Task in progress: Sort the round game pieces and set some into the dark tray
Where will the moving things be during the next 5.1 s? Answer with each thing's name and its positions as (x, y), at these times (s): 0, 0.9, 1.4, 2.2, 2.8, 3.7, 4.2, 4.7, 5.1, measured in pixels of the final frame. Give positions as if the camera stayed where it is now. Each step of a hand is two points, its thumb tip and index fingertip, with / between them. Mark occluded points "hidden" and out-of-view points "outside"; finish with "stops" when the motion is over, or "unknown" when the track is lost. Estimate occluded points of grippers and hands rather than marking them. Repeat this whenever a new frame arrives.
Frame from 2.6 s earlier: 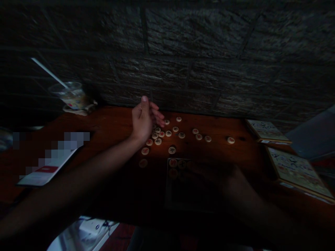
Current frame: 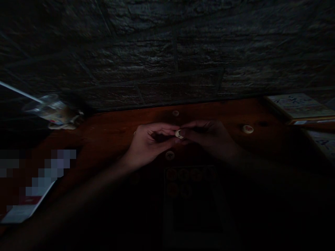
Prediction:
left hand: (181, 142)/(181, 130) (179, 136)/(180, 132) (180, 142)/(181, 132) (179, 140)/(182, 131) (179, 135)/(180, 132) (181, 141)/(181, 128) (181, 138)/(180, 131) (180, 136)/(180, 129) (181, 143)/(181, 130)
right hand: (178, 132)/(177, 130) (175, 139)/(176, 134) (175, 135)/(178, 138) (176, 136)/(177, 137) (175, 133)/(180, 141) (176, 136)/(176, 133) (176, 133)/(179, 140) (176, 136)/(176, 135) (175, 139)/(177, 137)

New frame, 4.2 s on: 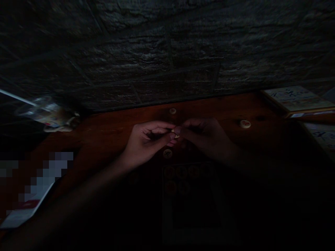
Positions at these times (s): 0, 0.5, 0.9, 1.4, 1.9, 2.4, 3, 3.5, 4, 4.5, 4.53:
right hand: (173, 131)/(177, 137) (173, 133)/(173, 132) (172, 136)/(174, 135) (173, 131)/(170, 129) (172, 131)/(174, 134) (171, 132)/(172, 130) (169, 136)/(174, 139) (169, 133)/(176, 142) stops

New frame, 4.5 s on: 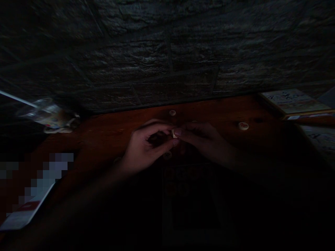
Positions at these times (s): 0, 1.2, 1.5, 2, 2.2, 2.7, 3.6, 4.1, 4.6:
right hand: (172, 131)/(178, 145) (171, 134)/(176, 143) (174, 130)/(177, 143) (172, 134)/(176, 142) (173, 131)/(176, 143) (172, 132)/(177, 142) (171, 135)/(175, 135) (173, 136)/(174, 135) (171, 139)/(176, 141)

